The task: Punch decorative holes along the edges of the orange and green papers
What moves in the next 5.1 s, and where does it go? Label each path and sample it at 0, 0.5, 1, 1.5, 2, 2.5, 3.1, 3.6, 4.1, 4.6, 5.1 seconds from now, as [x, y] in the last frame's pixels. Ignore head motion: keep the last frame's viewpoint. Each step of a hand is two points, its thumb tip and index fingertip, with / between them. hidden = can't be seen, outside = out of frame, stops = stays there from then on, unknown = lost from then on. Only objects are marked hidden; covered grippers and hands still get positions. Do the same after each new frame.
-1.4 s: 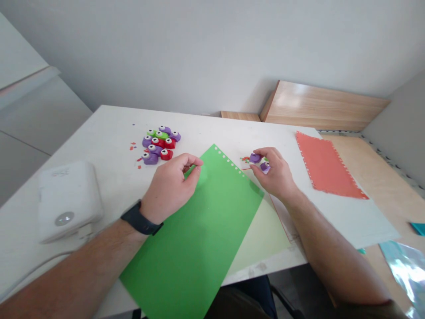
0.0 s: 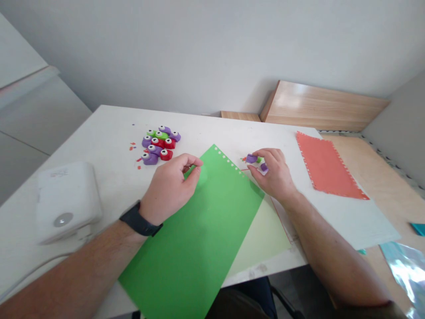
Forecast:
green paper sheet: [193, 229] [193, 230] [192, 231] [191, 233] [192, 235] [194, 243] [192, 247] [192, 244] [192, 234] [190, 231] [190, 228]
purple craft punch: [252, 159] [253, 160] [278, 147] [278, 165] stops
red craft punch: [166, 154] [166, 154] [166, 154] [166, 154] [166, 154] [166, 154] [165, 156] [239, 151] [253, 169] [255, 174] [254, 174]
left hand: [201, 169]/[202, 166] [202, 169]/[202, 166] [202, 169]/[202, 166] [201, 170]/[202, 167] [200, 171]/[203, 169] [201, 173]/[205, 173] [203, 176]/[206, 178] [200, 174]/[206, 172] [200, 170]/[202, 167] [198, 167]/[199, 163] [197, 165]/[198, 161]
right hand: [252, 166]/[252, 157] [251, 167]/[253, 158] [275, 149]/[279, 147] [278, 163]/[279, 166] [284, 150]/[283, 152] [197, 160]/[197, 151] [164, 157]/[165, 153] [237, 153]/[243, 146] [257, 167]/[249, 165] [256, 174]/[250, 170] [254, 175]/[249, 169]

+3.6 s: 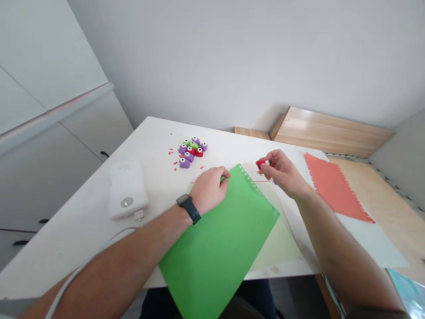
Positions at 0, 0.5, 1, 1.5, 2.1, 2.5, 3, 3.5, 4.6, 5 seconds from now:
green paper sheet: [217, 237] [218, 228] [217, 226] [217, 223] stops
red craft punch: [261, 164] [270, 180] [271, 184] [271, 185] [270, 184] [270, 185] stops
left hand: [226, 179]/[230, 178] [227, 176]/[227, 174] [226, 173]/[225, 171] stops
right hand: [261, 165]/[264, 160] [275, 178]/[267, 176] [272, 184]/[267, 181] [271, 185]/[266, 180] [271, 184]/[266, 179] [271, 185]/[265, 181] [270, 188]/[264, 182] [268, 191]/[261, 183] [268, 193]/[263, 187] [266, 193]/[263, 187]

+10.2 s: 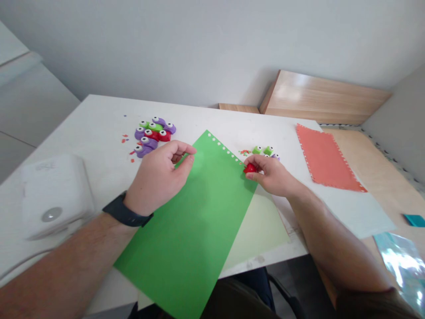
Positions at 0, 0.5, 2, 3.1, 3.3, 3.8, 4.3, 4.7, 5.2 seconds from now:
green paper sheet: [189, 218] [188, 218] [193, 219] [196, 222] stops
right hand: [247, 176]/[245, 169] [248, 177]/[245, 169] [251, 165]/[247, 164] [252, 162]/[247, 164] [251, 163]/[247, 164] [252, 161]/[247, 164] [252, 160]/[247, 164] stops

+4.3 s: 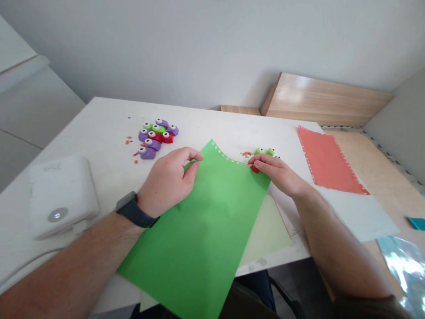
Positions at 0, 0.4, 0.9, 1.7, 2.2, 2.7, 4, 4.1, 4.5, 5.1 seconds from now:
red craft punch: [255, 167] [255, 167] [255, 166] [254, 165] [254, 165] [253, 167] [258, 160] [258, 160] [263, 160] [271, 161]
right hand: [255, 161]/[249, 166] [255, 159]/[249, 166] [254, 158]/[249, 168] [253, 158]/[254, 171] [253, 157]/[254, 171] [252, 162]/[251, 170] [260, 153]/[255, 157] [259, 154]/[255, 156] [262, 157]/[260, 164] [257, 162]/[256, 168]

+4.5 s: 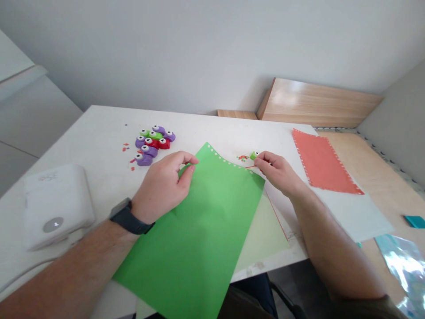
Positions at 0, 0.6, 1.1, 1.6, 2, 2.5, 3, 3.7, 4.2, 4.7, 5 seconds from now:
red craft punch: [258, 164] [266, 164] [267, 164] [267, 164] [267, 161] [262, 170] [262, 169] [259, 168] [255, 171] [251, 173] [251, 174]
right hand: [257, 161]/[256, 168] [252, 166]/[252, 172] [254, 165]/[253, 171] [254, 165]/[254, 171] [255, 159]/[254, 161] [251, 174]/[250, 178] [252, 174]/[250, 176] [250, 171]/[250, 174] [248, 173]/[247, 174] stops

